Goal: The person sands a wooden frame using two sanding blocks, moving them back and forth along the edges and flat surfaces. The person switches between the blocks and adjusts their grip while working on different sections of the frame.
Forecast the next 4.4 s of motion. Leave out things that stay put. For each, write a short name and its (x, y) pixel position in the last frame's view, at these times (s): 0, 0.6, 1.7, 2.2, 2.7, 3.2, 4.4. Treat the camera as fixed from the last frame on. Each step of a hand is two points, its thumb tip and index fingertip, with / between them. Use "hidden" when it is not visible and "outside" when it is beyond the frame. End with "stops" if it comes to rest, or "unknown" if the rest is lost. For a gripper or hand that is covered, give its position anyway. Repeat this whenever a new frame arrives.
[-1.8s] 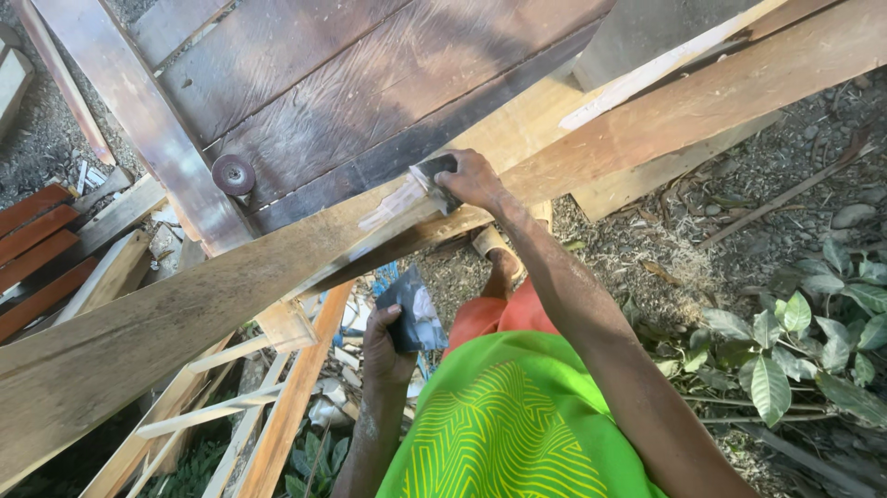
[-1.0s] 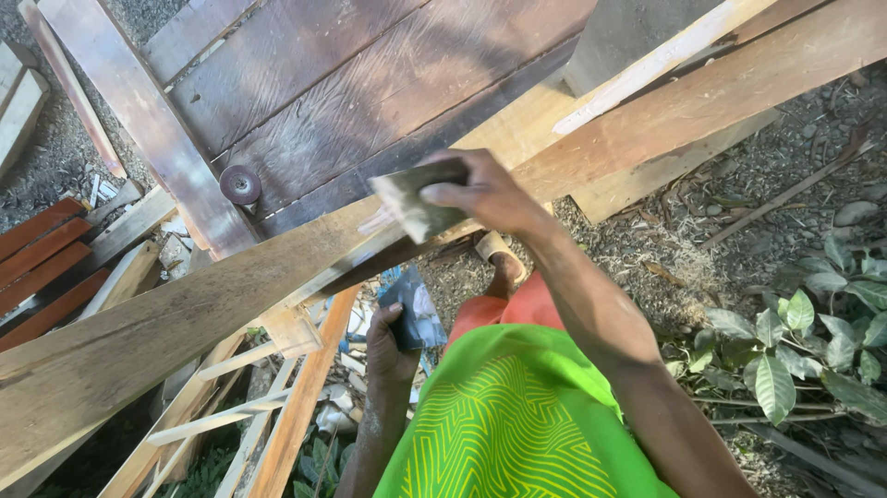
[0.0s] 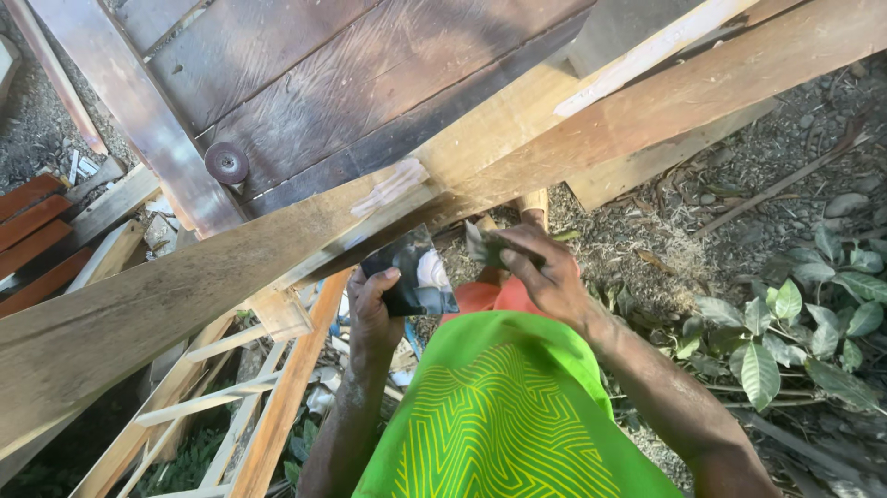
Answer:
dark metal putty scraper blade: (496, 248) (450, 266) (477, 243) (434, 176) (418, 164) (424, 165) (423, 169)
dark metal scraper plate with putty: (409, 275) (410, 266) (386, 267) (355, 309) (354, 315) (359, 317) (373, 313)
left hand: (391, 273)/(394, 256) (394, 268)/(398, 256) (376, 279)/(372, 255) (340, 319)/(333, 299) (340, 327)/(332, 305) (347, 324)/(340, 305) (360, 321)/(355, 307)
right hand: (508, 253)/(498, 230) (460, 290)/(458, 260) (499, 264)/(460, 254) (434, 169)/(429, 164) (423, 169)/(425, 158) (438, 168)/(432, 158) (430, 168)/(410, 156)

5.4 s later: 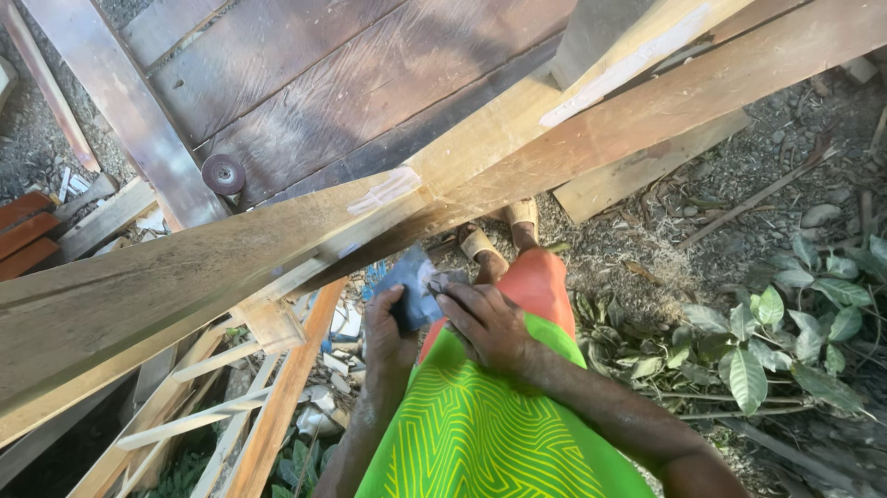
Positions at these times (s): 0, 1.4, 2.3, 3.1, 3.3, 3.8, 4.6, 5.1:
dark metal putty scraper blade: (446, 286) (253, 297) (60, 353) outside outside outside outside (52, 300)
dark metal scraper plate with putty: (409, 289) (180, 418) outside outside (50, 451) outside (69, 472) outside
left hand: (396, 286)/(401, 288) (164, 448)/(154, 411) outside outside outside outside outside outside
right hand: (449, 326)/(441, 298) (310, 303)/(269, 310) (199, 431)/(85, 454) outside outside outside (70, 374)/outside (150, 331)/(52, 314)

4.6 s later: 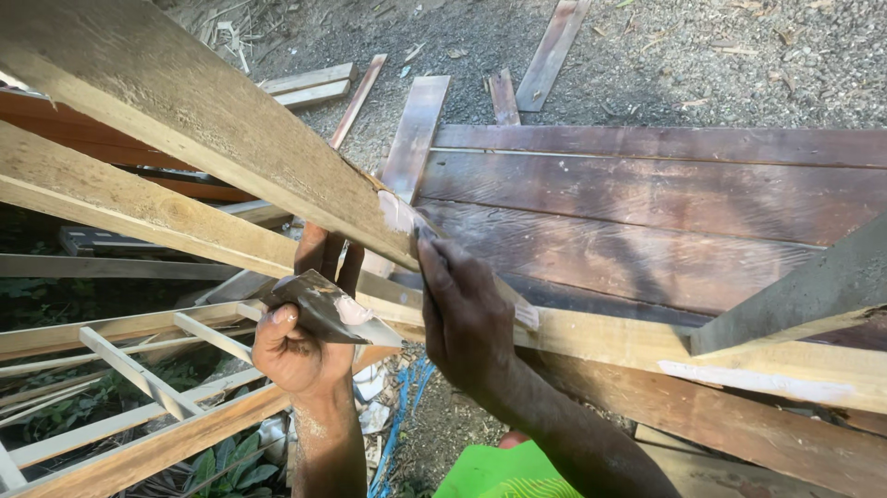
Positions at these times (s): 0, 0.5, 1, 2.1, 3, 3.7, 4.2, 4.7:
dark metal putty scraper blade: (423, 232) (426, 242) (439, 257) (484, 278) (510, 282) (483, 284) (463, 284) (399, 207)
dark metal scraper plate with putty: (330, 308) (326, 316) (322, 316) (335, 318) (402, 334) (366, 320) (377, 308) (296, 295)
left hand: (283, 313)/(301, 289) (281, 320)/(305, 231) (277, 318)/(293, 242) (292, 334)/(321, 298) (362, 339)/(373, 307) (336, 341)/(338, 300) (361, 335)/(365, 292) (245, 308)/(248, 244)
right hand: (426, 279)/(424, 237) (430, 286)/(427, 248) (440, 304)/(438, 262) (493, 283)/(485, 250) (538, 313)/(530, 262) (483, 348)/(470, 309) (465, 356)/(440, 336) (435, 234)/(413, 190)

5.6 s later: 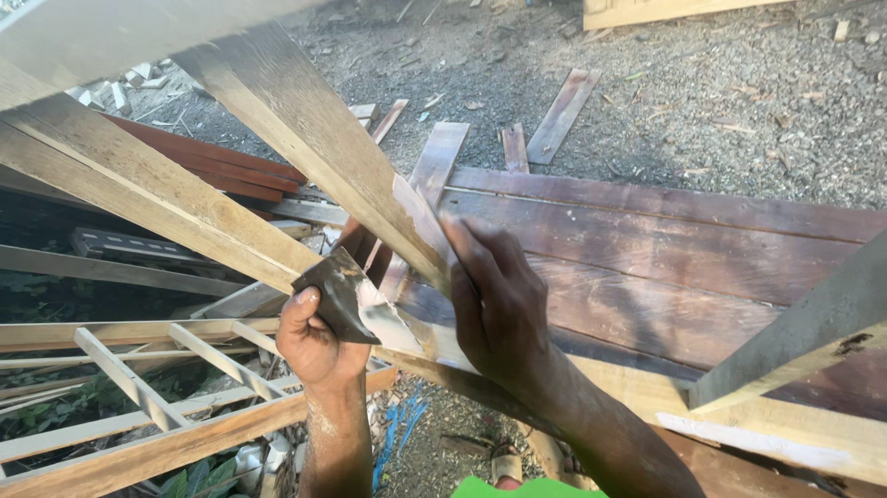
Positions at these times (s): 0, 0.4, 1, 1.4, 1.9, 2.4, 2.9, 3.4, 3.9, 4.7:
dark metal putty scraper blade: (439, 228) (413, 240) (494, 228) (464, 223) (493, 265) (446, 141) (466, 169) (473, 234) (425, 235) (497, 277)
dark metal scraper plate with putty: (355, 300) (354, 299) (359, 320) (365, 342) (376, 332) (383, 328) (385, 337) (392, 330) (388, 337) (390, 348)
left hand: (305, 292)/(329, 265) (309, 289)/(338, 263) (314, 311)/(356, 267) (322, 332)/(364, 280) (343, 324)/(377, 279) (346, 318)/(380, 284) (347, 326)/(384, 287) (351, 319)/(382, 284) (354, 323)/(384, 283) (351, 334)/(381, 309)
right hand: (458, 267)/(450, 225) (411, 291)/(415, 234) (505, 231)/(493, 213) (483, 253)/(475, 220) (502, 258)/(484, 251) (459, 115)/(441, 131) (492, 168)/(468, 148) (483, 248)/(477, 208) (427, 280)/(435, 220) (509, 278)/(508, 273)

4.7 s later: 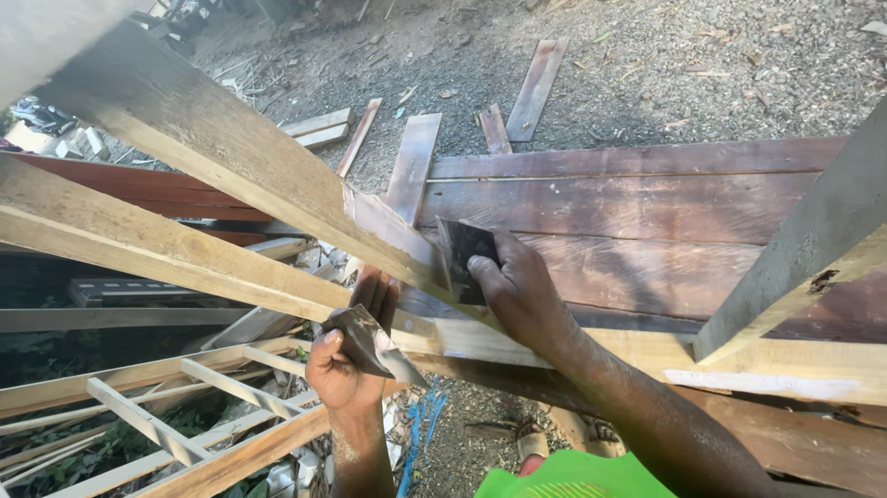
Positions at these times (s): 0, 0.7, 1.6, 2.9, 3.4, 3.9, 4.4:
dark metal putty scraper blade: (467, 260) (375, 184) (368, 143) (390, 166) (453, 221) (497, 347) (517, 384)
dark metal scraper plate with putty: (373, 346) (374, 333) (350, 390) (358, 401) (385, 388) (435, 371) (459, 366)
left hand: (331, 338)/(358, 308) (334, 325)/(365, 285) (316, 392)/(340, 339) (325, 406)/(339, 368) (351, 389)/(359, 360) (407, 371)/(424, 349) (432, 360)/(449, 345)
right hand: (478, 259)/(479, 255) (367, 170)/(362, 182) (399, 149)/(373, 138) (403, 175)/(395, 171) (486, 222)/(479, 212) (518, 366)/(517, 347) (549, 410)/(534, 393)

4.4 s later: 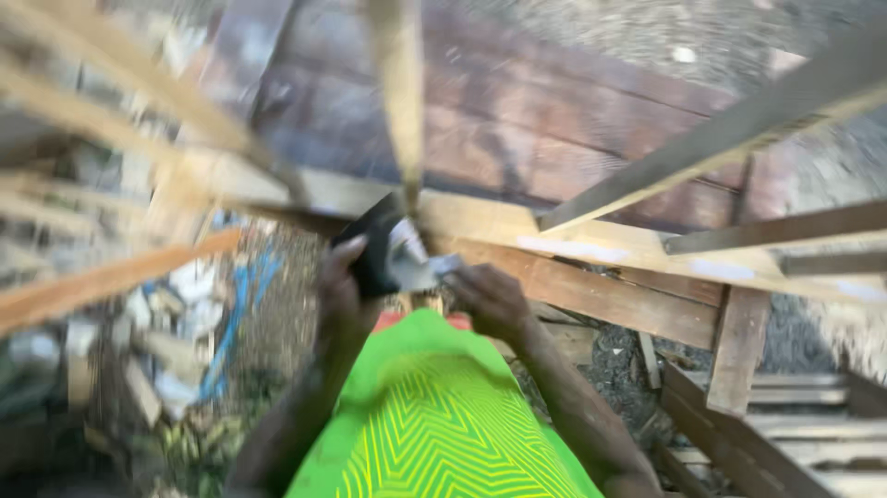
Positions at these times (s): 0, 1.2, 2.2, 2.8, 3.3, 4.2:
dark metal putty scraper blade: (438, 268) (695, 289) (680, 137) (664, 142) (673, 127) (688, 167)
dark metal scraper plate with putty: (387, 249) (530, 253) (735, 11) (714, 29) (740, 25) (724, 32)
left hand: (355, 242)/(373, 227) (521, 245)/(532, 236) outside outside outside outside
right hand: (467, 292)/(456, 276) (703, 298)/(713, 291) (629, 150)/(706, 127) (621, 141)/(694, 123) (628, 126)/(700, 107) (697, 171)/(726, 151)

